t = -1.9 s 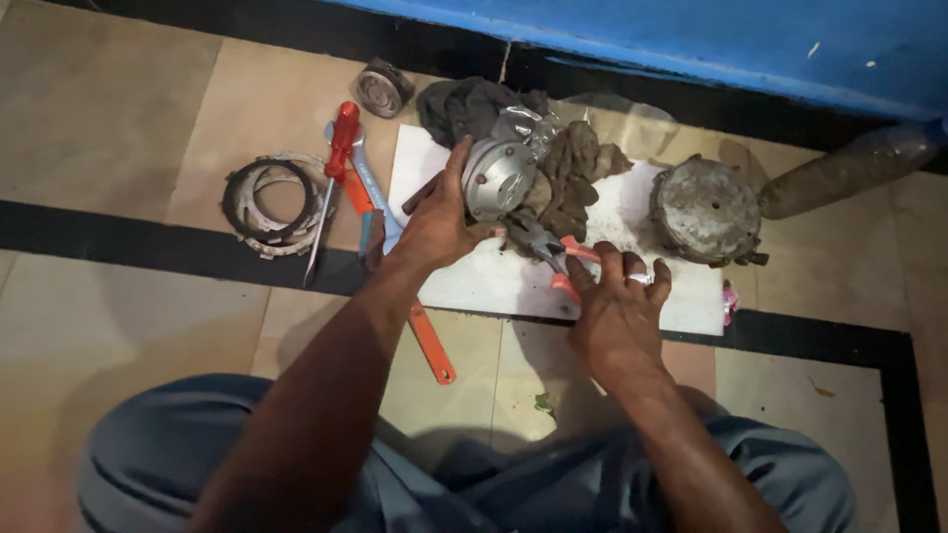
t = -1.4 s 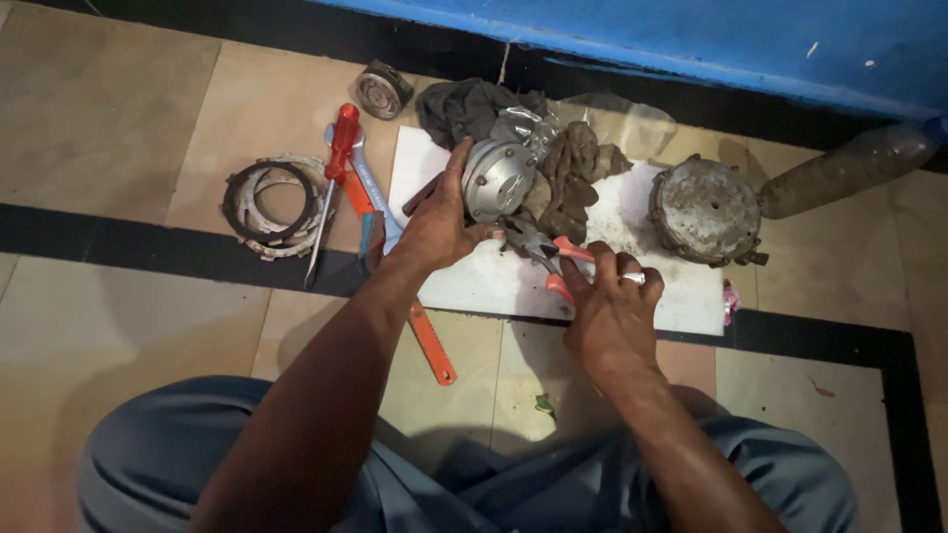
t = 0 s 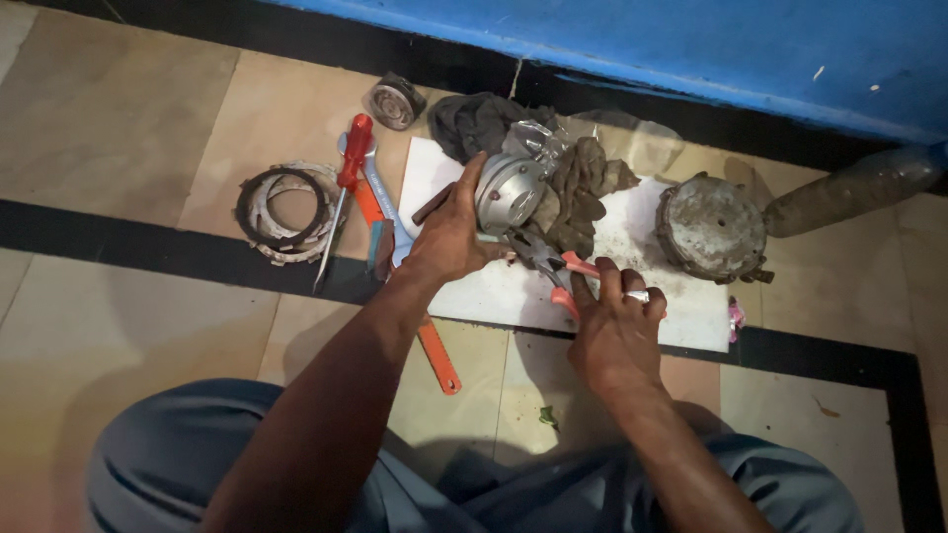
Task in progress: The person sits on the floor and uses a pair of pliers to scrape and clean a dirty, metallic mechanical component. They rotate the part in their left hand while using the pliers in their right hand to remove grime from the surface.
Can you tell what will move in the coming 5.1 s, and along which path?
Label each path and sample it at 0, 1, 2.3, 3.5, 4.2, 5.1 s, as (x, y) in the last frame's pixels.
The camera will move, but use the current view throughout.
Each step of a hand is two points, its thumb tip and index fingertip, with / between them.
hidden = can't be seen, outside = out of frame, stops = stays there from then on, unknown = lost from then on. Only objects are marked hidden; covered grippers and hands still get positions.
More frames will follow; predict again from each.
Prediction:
pliers with orange-red handles: (561, 274) (559, 273) (559, 277) (562, 274) (543, 282) (563, 274)
right hand: (582, 321)/(577, 272) (584, 321)/(568, 278) (573, 314)/(571, 292) (585, 324)/(570, 276) (582, 333)/(534, 302) (584, 324)/(574, 281)

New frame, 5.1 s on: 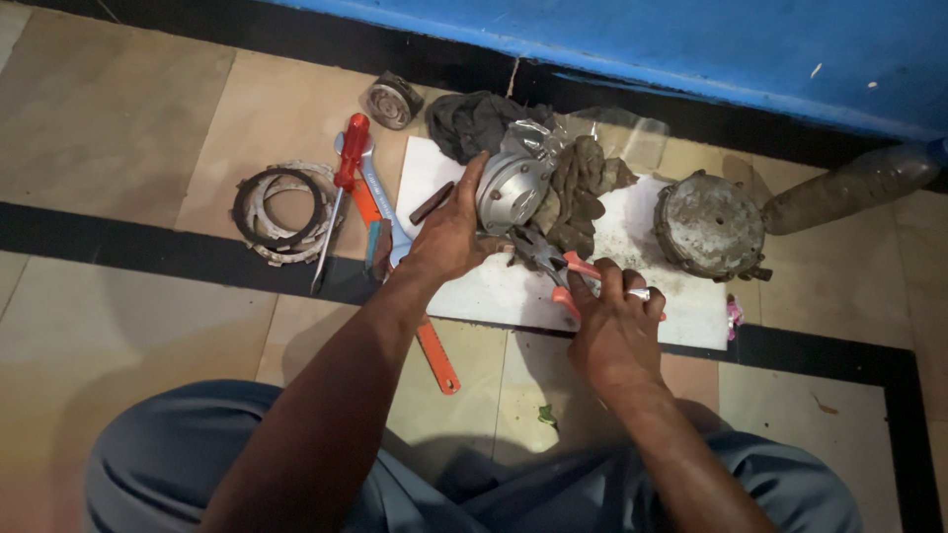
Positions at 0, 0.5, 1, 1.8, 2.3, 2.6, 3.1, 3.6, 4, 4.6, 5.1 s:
pliers with orange-red handles: (563, 274) (544, 280) (567, 273) (545, 279) (571, 280) (567, 274) (564, 273) (546, 279) (570, 284) (564, 275) (544, 286)
right hand: (584, 324)/(574, 280) (570, 320)/(538, 291) (593, 331)/(572, 280) (575, 307)/(539, 300) (591, 326)/(577, 282) (586, 323)/(580, 270) (583, 316)/(576, 272) (560, 318)/(536, 296) (584, 328)/(574, 300) (586, 329)/(573, 276) (558, 322)/(536, 298)

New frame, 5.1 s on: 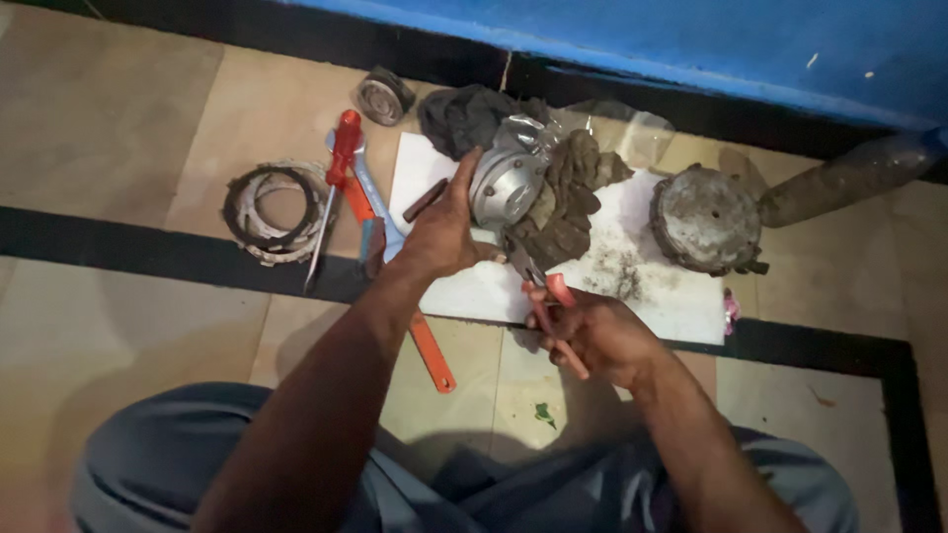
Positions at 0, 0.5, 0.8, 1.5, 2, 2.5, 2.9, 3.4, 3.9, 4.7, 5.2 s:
round silver metal housing: (505, 190) (505, 190) (506, 189) (506, 191) (509, 188) (507, 190) (510, 191) (475, 182) (480, 187) (486, 191) (489, 192)
pliers with orange-red handles: (541, 283) (560, 273) (558, 271) (543, 275) (560, 272) (554, 279) (542, 284) (558, 283) (548, 273) (542, 274) (524, 281)
left hand: (503, 263)/(475, 150) (507, 254)/(470, 148) (505, 254)/(471, 149) (507, 264)/(471, 148) (512, 257)/(472, 149) (509, 260)/(475, 150) (509, 247)/(473, 159) (490, 210)/(443, 168) (489, 215)/(456, 150) (493, 220)/(461, 151) (496, 224)/(470, 153)
right hand: (555, 319)/(533, 296) (579, 317)/(572, 272) (580, 319)/(568, 271) (571, 319)/(532, 304) (578, 327)/(570, 277) (557, 303)/(563, 296) (549, 331)/(529, 311) (572, 318)/(558, 288) (562, 307)/(555, 271) (558, 308)/(552, 278) (548, 330)/(522, 316)

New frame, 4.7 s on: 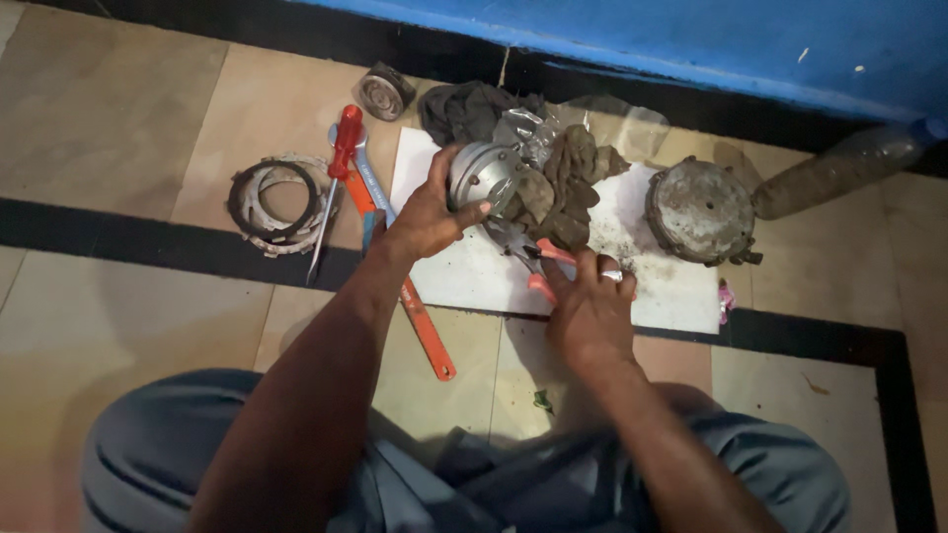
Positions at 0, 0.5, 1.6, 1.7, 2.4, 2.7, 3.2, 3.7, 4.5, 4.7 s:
pliers with orange-red handles: (539, 262) (521, 269) (547, 262) (547, 262) (545, 262) (544, 263) (531, 280) (549, 274) (546, 264) (546, 264)
right hand: (555, 296)/(549, 266) (544, 317)/(520, 303) (570, 307)/(558, 262) (569, 307)/(556, 261) (568, 311)/(557, 265) (563, 309)/(552, 265) (547, 290)/(523, 304) (574, 319)/(559, 287) (567, 311)/(560, 266) (570, 309)/(559, 266)

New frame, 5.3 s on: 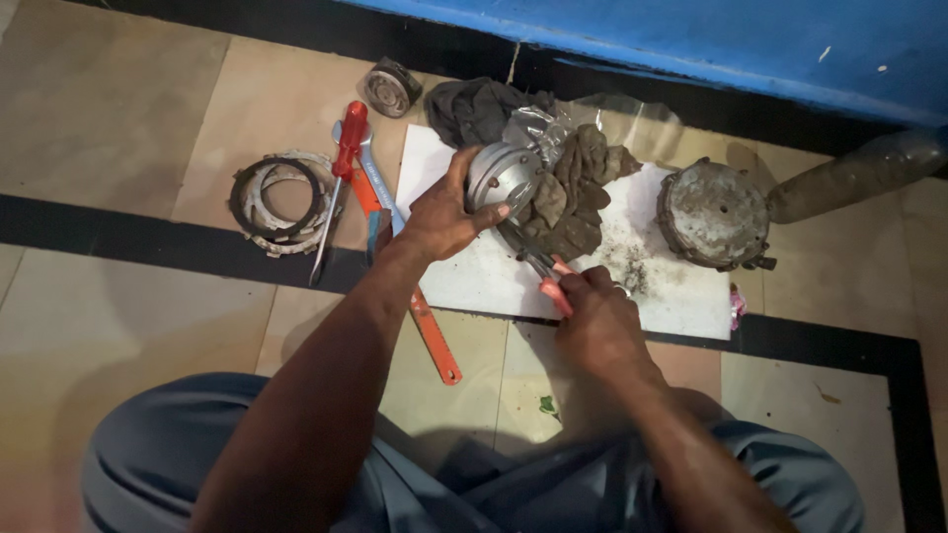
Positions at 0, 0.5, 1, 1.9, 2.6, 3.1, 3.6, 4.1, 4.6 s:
round silver metal housing: (504, 181) (501, 178) (493, 174) (486, 189) (489, 191) (493, 192) (480, 187) (557, 226) (505, 207)
pliers with orange-red handles: (550, 274) (540, 272) (581, 259) (562, 265) (558, 265) (554, 271) (550, 276) (633, 198) (574, 217)
left hand: (508, 213)/(473, 146) (504, 216)/(473, 143) (500, 197)/(466, 146) (490, 214)/(470, 153) (495, 214)/(474, 153) (492, 222)/(481, 151) (485, 208)/(466, 150) (546, 195)/(530, 168) (458, 185)/(499, 175)
right hand: (555, 294)/(557, 270) (546, 290)/(532, 310) (595, 296)/(590, 264) (586, 309)/(570, 263) (574, 301)/(567, 266) (554, 292)/(568, 286) (570, 316)/(550, 274) (629, 212)/(598, 174) (548, 239)/(550, 251)

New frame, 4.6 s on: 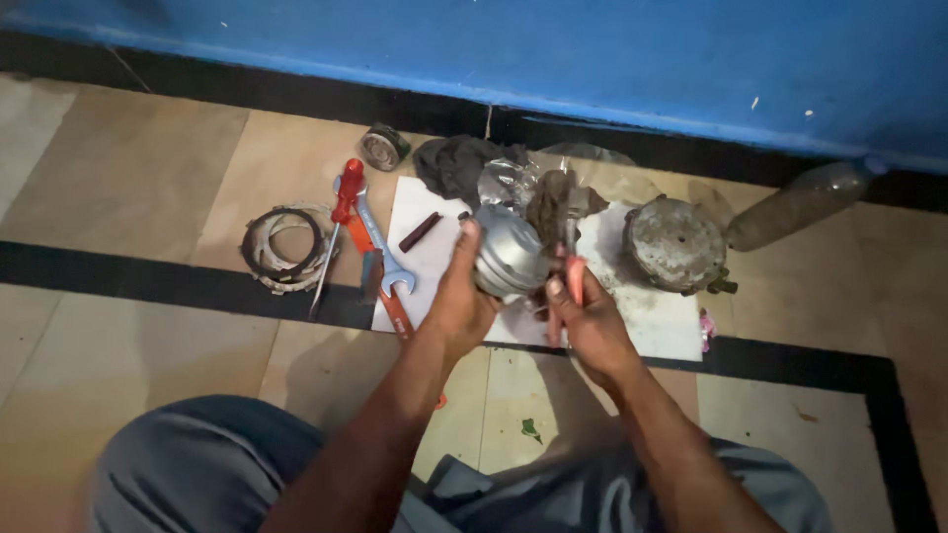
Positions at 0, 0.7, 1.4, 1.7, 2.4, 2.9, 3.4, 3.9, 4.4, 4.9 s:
round silver metal housing: (508, 252) (480, 230) (487, 234) (488, 234) (467, 211) (483, 233) (493, 225) (501, 212) (493, 225) (504, 221)
pliers with orange-red handles: (570, 261) (550, 305) (552, 307) (551, 308) (553, 303) (558, 301) (554, 309) (550, 308) (563, 306) (566, 304)
left hand: (466, 233)/(502, 223) (440, 188)/(471, 194) (455, 182)/(493, 202) (460, 186)/(497, 205) (493, 209)/(440, 178) (449, 191)/(484, 191) (471, 186)/(477, 190) (534, 240)/(472, 175) (454, 188)/(497, 187) (463, 190)/(511, 200)
right hand: (547, 281)/(549, 291) (552, 354)/(536, 331) (555, 342)/(534, 307) (560, 344)/(538, 316) (553, 347)/(537, 300) (562, 340)/(544, 296) (562, 345)/(541, 320) (551, 360)/(534, 329) (568, 340)/(552, 291) (568, 336)/(556, 299)

